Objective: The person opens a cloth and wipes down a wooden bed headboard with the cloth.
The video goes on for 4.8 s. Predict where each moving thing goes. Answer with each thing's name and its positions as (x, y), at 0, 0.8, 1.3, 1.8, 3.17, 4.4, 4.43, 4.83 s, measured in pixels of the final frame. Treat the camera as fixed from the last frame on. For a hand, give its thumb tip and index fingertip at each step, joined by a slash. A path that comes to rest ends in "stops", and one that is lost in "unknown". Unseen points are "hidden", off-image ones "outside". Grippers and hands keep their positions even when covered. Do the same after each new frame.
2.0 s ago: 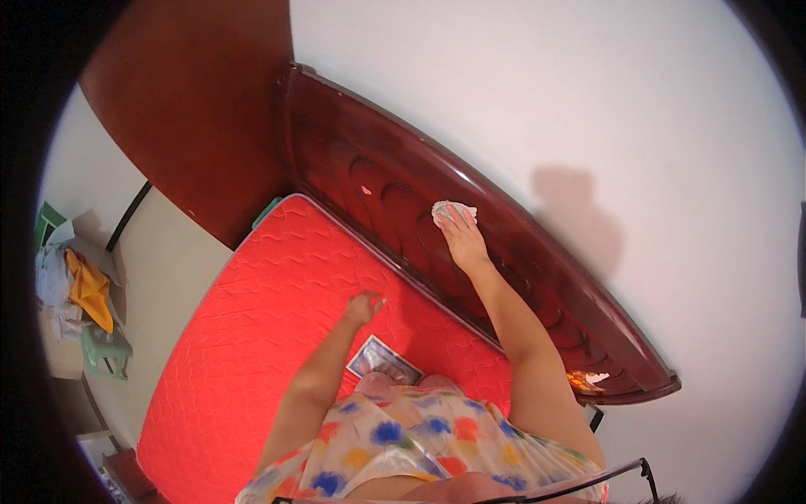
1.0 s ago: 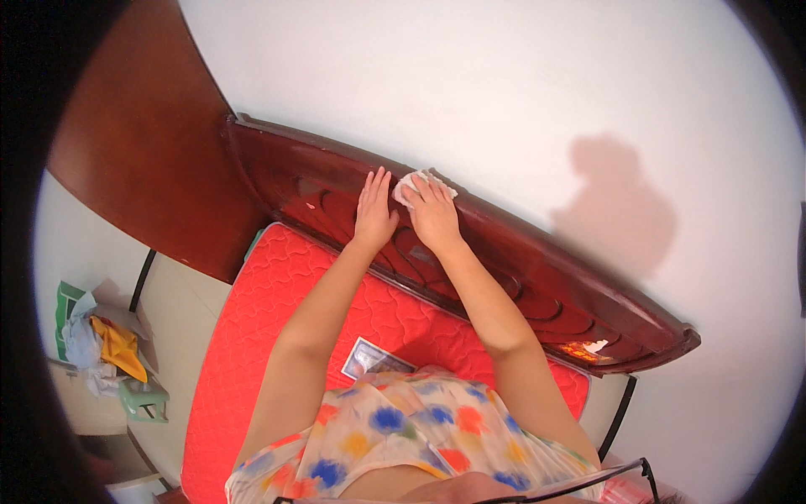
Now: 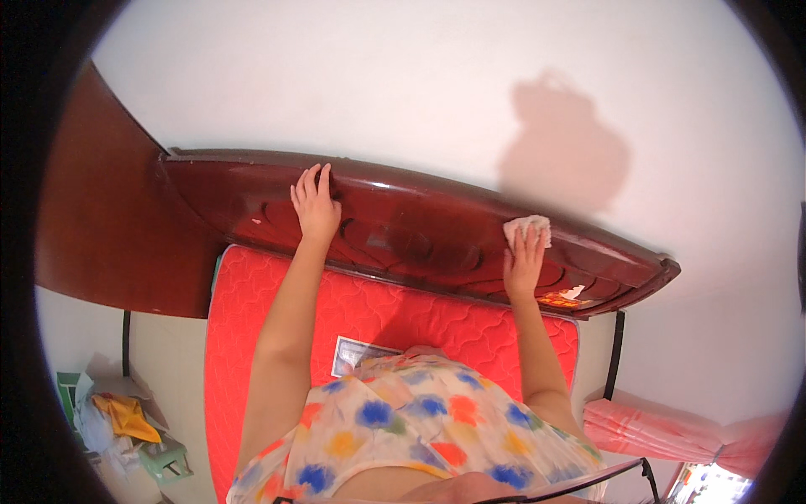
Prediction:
white cloth: (528, 232) (368, 210) (448, 222) (354, 191) (237, 200) (274, 247) (274, 247) (295, 254)
left hand: (329, 202)/(326, 166) (328, 273)/(314, 239) (337, 286)/(321, 252) (320, 306)/(296, 281) (332, 345)/(310, 348) (337, 349)/(307, 355) stops
right hand: (512, 250)/(517, 230) (374, 239)/(358, 222) (442, 250)/(436, 230) (357, 220)/(342, 201) (245, 211)/(232, 209) (278, 255)/(271, 249) (277, 255)/(270, 250) (300, 260)/(292, 255)

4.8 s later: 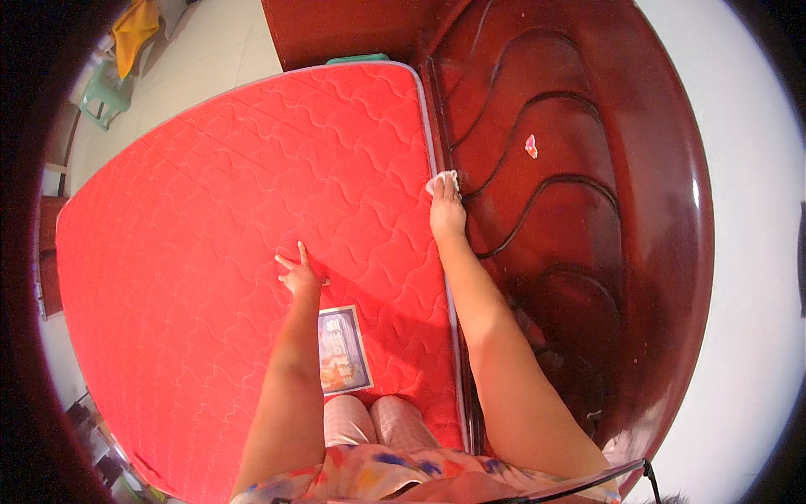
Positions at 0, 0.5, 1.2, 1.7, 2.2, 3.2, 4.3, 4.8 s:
white cloth: (443, 184) (444, 277) (570, 181) (525, 147) (474, 241) (566, 249) (466, 315) (493, 342)
left hand: (326, 285)/(297, 243) (315, 286)/(296, 256) (341, 340)/(301, 308) (342, 340)/(300, 310) (342, 338)/(301, 308) (339, 328)/(304, 302) (339, 334)/(299, 303) (346, 341)/(328, 318)
right hand: (437, 197)/(440, 180) (443, 291)/(443, 273) (560, 210)/(563, 177) (510, 172)/(510, 142) (464, 257)/(464, 233) (539, 266)/(545, 235) (461, 331)/(461, 314) (490, 358)/(484, 343)

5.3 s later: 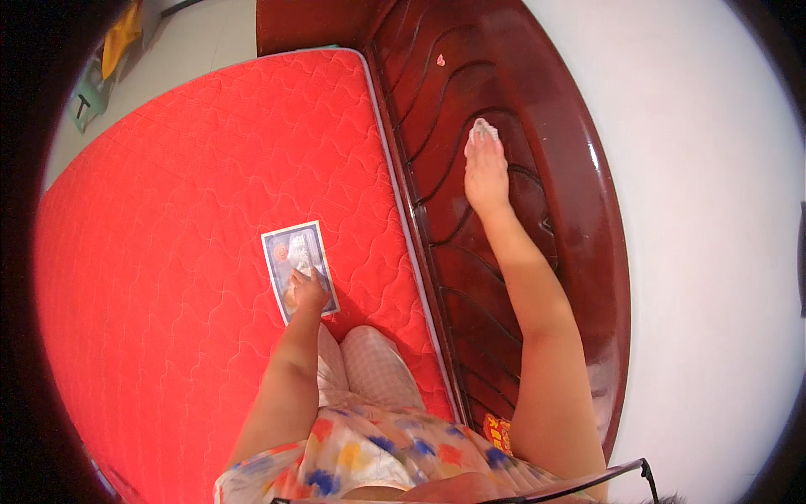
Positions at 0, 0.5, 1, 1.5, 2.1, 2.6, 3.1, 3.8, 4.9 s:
white cloth: (482, 136) (430, 215) (454, 218) (528, 193) (482, 229) (438, 245) (482, 260) (494, 205) (581, 176)
left hand: (328, 295)/(312, 269) (335, 299)/(310, 269) (332, 293)/(310, 267) (342, 287)/(328, 259) (316, 298)/(302, 275) (304, 301)/(292, 280) (323, 295)/(313, 274) (336, 280)/(328, 260) (428, 141)/(431, 125)
right hand: (470, 163)/(472, 138) (423, 238)/(422, 216) (448, 241)/(446, 222) (514, 215)/(518, 194) (468, 254)/(470, 232) (424, 263)/(427, 252) (471, 281)/(472, 261) (477, 223)/(480, 210) (586, 196)/(579, 169)

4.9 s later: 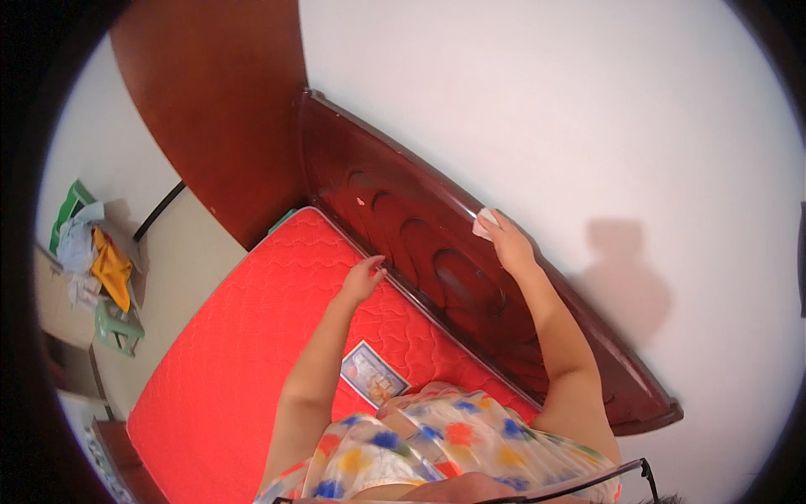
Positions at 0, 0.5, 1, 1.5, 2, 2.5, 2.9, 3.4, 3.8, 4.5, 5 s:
white cloth: (486, 224) (505, 239) (496, 237) (492, 235) (539, 272) (597, 321) (529, 267) (474, 238) (534, 305) (622, 348) (567, 289)
left hand: (387, 272)/(383, 257) (454, 258)/(453, 230) (487, 274)/(469, 239) (497, 297)/(480, 261) (482, 304)/(477, 267) (457, 357)/(442, 329) (427, 370)/(410, 349) (399, 392)/(386, 374) (418, 377)/(408, 357) (479, 361)/(479, 338) (455, 367)/(451, 347)
right hand: (498, 235)/(482, 221) (513, 254)/(501, 237) (502, 253)/(491, 235) (491, 251)/(483, 235) (541, 285)/(535, 267) (583, 337)/(585, 318) (510, 298)/(513, 273) (469, 268)/(463, 247) (529, 328)/(526, 311) (603, 355)/(616, 341) (557, 299)/(557, 281)

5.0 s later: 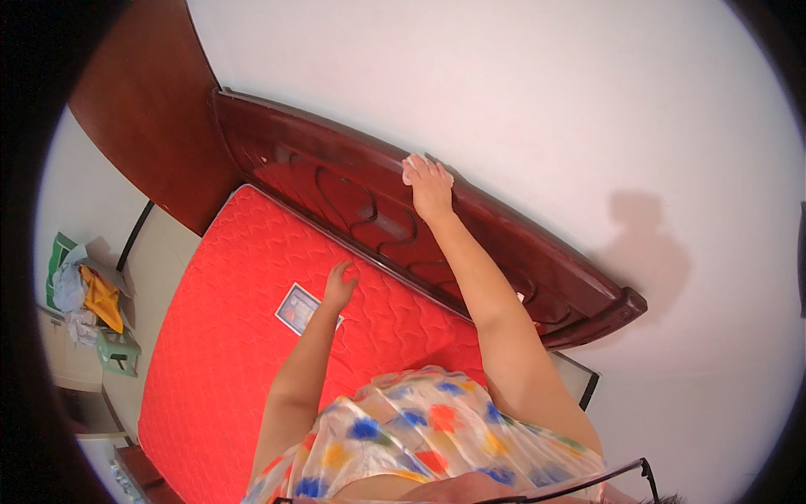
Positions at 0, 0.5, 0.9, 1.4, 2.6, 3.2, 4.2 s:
white cloth: (423, 170) (451, 223) (406, 220) (378, 194) (359, 239) (380, 258) (415, 225)
left hand: (356, 281)/(349, 263) (369, 294)/(363, 280) (376, 320)/(369, 312) (375, 347)/(359, 338) unknown
right hand: (415, 181)/(409, 165) (447, 248)/(434, 231) (411, 238)/(397, 221) (372, 218)/(363, 204) (360, 254)/(354, 245) (382, 272)/(374, 263) (418, 240)/(406, 223)

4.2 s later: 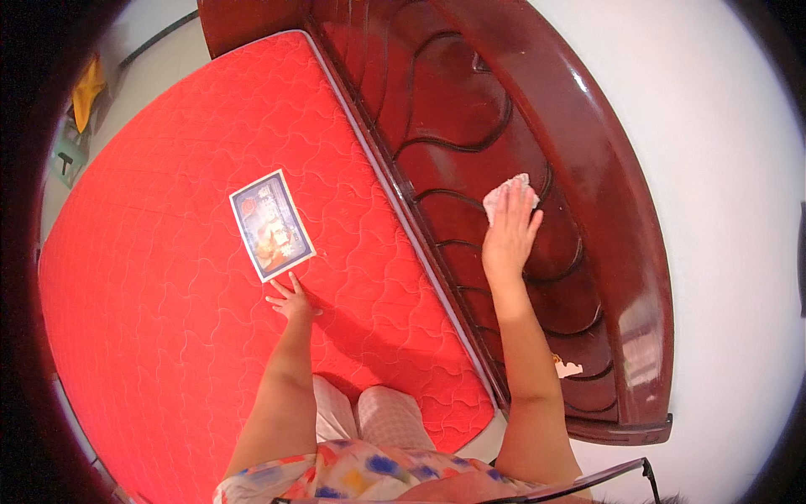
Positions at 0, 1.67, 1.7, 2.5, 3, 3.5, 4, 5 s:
white cloth: (511, 199) (546, 206) (545, 205) (461, 233) (424, 228) (465, 296) (557, 256) (480, 261)
right hand: (499, 219)/(504, 187) (541, 230)/(546, 199) (540, 228)/(545, 198) (459, 256)/(458, 227) (419, 251)/(416, 228) (458, 314)/(456, 296) (549, 279)/(551, 256) (468, 285)/(471, 258)

